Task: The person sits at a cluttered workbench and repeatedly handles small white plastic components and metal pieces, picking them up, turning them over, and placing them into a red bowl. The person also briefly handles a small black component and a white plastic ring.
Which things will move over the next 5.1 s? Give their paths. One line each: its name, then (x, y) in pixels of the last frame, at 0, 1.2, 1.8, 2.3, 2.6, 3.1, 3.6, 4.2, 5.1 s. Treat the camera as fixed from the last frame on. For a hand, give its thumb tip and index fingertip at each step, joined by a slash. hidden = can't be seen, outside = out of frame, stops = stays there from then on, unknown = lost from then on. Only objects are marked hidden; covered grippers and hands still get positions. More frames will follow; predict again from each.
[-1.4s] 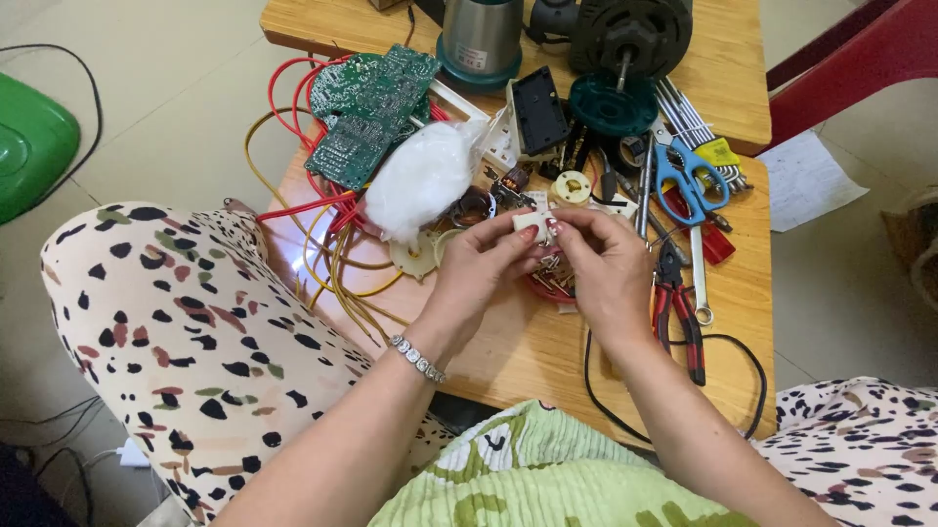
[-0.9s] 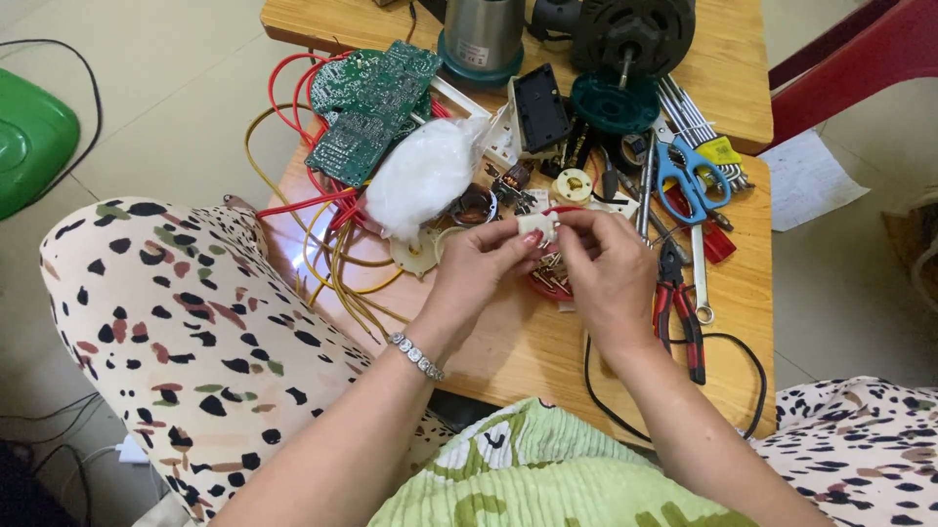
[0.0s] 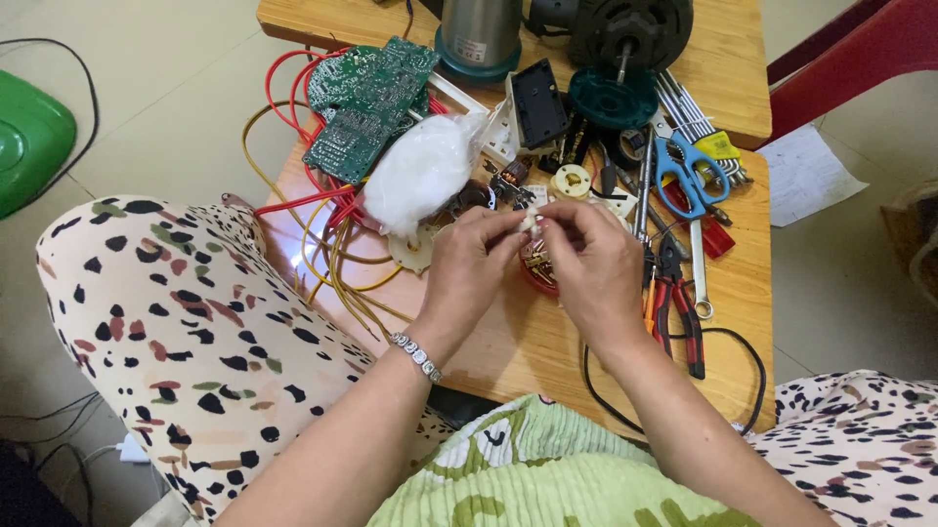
small white plastic insert: (535, 220) hidden hidden hidden (570, 212) (533, 232) (559, 205) (534, 226) (540, 225)
left hand: (524, 239)/(530, 213) (517, 224)/(519, 196) (502, 212)/(511, 204) (520, 226)/(516, 215) (510, 217)/(497, 217) (513, 220)/(507, 208) (517, 228)/(516, 218) (507, 221)/(509, 213) (522, 233)/(523, 223)
right hand: (552, 224)/(540, 213) (531, 229)/(530, 221) (530, 243)/(526, 235) (536, 233)/(536, 226) (582, 216)/(578, 207) (539, 240)/(535, 225) (567, 216)/(563, 188) (541, 231)/(538, 217) (541, 233)/(542, 223)

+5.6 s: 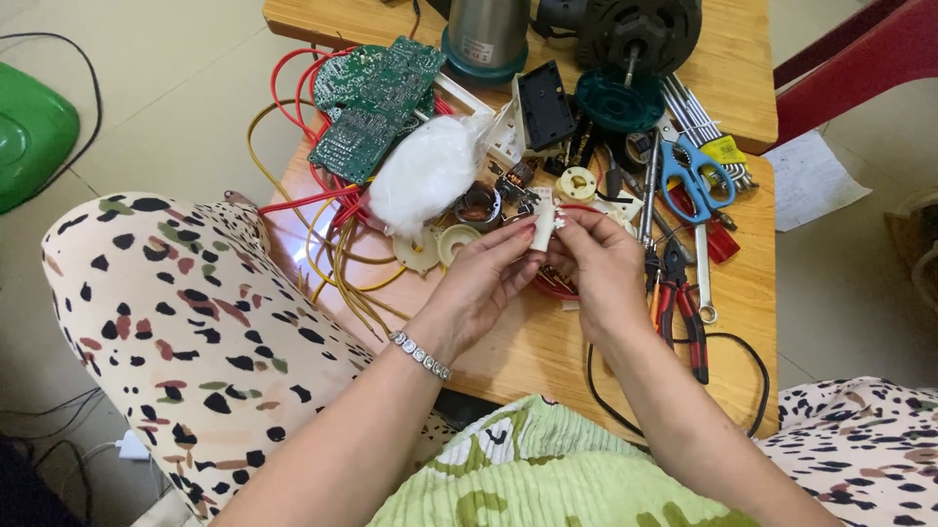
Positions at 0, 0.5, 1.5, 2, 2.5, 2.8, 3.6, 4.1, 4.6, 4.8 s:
flat white plastic switch cover: (542, 225) (522, 228) (523, 234) (534, 233) (535, 235) (524, 235) (528, 229) (535, 221) (541, 219) (538, 226)
left hand: (533, 231)/(534, 219) (512, 202)/(534, 225) (520, 207)/(540, 230) (526, 210)/(544, 233) (533, 214)/(544, 211) (524, 207)/(539, 206) (526, 215)/(530, 205) (536, 225)/(531, 201) (550, 244)/(541, 200) (555, 250)/(545, 207)
right hand: (562, 220)/(558, 214) (534, 235)/(534, 223) (533, 233)/(538, 220) (548, 216)/(550, 212) (547, 216)/(553, 214) (538, 223)/(542, 220) (542, 215)/(543, 212) (547, 222)/(543, 218) (557, 219)/(563, 231) (558, 223)/(566, 235)

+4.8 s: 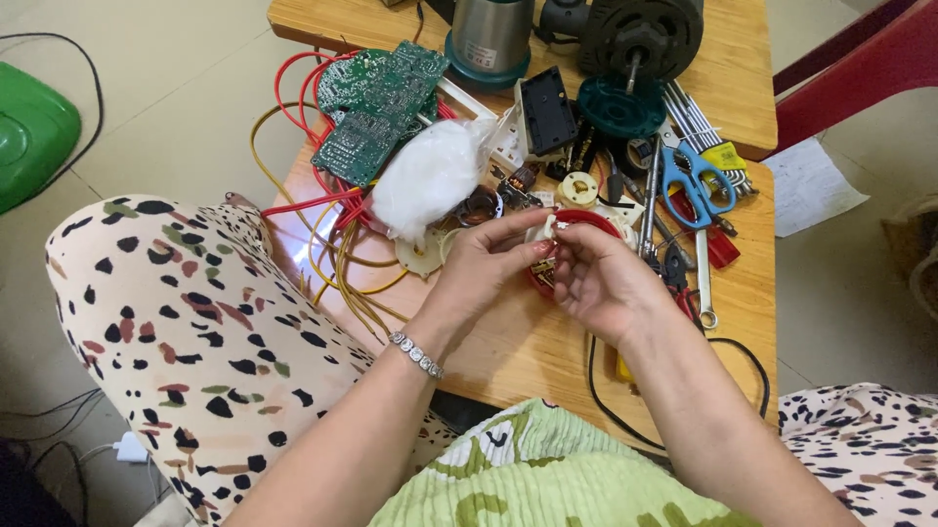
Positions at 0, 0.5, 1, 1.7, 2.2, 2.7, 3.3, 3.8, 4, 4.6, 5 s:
left hand: (557, 254)/(547, 211) (547, 217)/(527, 201) (551, 235)/(532, 184) (557, 241)/(549, 212) (548, 236)/(546, 211) (542, 226)/(541, 207) (548, 228)/(550, 216) (553, 241)/(548, 211) (550, 241)/(542, 213) (546, 230)/(544, 212) (544, 235)/(544, 219)
right hand: (560, 227)/(567, 239) (544, 237)/(544, 228) (551, 237)/(549, 235) (563, 234)/(558, 227) (560, 238)/(558, 235) (556, 241)/(559, 239) (565, 231)/(563, 229) (569, 231)/(568, 227) (568, 230)/(567, 227) (561, 230)/(559, 225) (557, 230)/(556, 227)

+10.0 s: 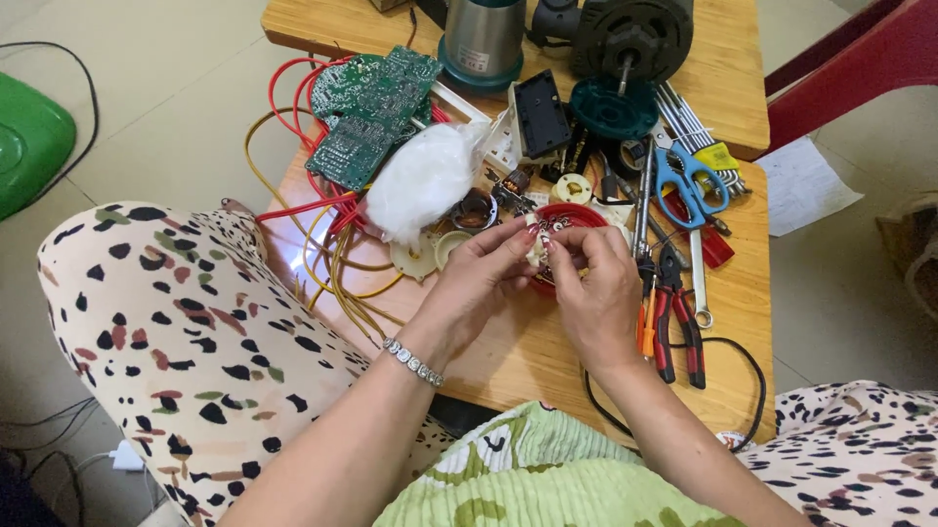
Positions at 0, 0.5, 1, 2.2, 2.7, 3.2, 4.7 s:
flat white plastic switch cover: (533, 239) (518, 239) (438, 221) hidden (401, 305) stops
white stuffed plastic bag: (421, 181) (421, 181) (413, 167) (417, 159) (423, 167) (419, 172) (421, 183)
left hand: (536, 231)/(530, 219) (524, 241)/(524, 219) (451, 228)/(450, 215) (463, 243)/(451, 220) (499, 233)/(503, 214) (507, 231)/(495, 227) (543, 246)/(534, 220)

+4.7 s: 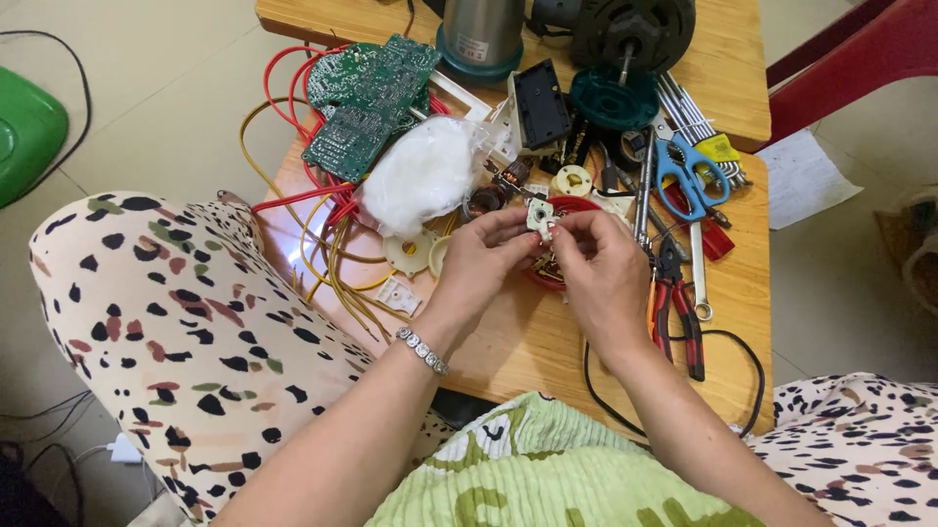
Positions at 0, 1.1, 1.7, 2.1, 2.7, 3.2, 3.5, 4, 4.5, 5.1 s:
left hand: (540, 239)/(531, 213) (546, 238)/(535, 209) (538, 242)/(528, 209) (534, 242)/(525, 219) (539, 234)/(535, 222) (526, 223)/(526, 212) (525, 219)/(523, 208) (531, 226)/(527, 212) (533, 235)/(534, 210) (541, 230)/(533, 207)

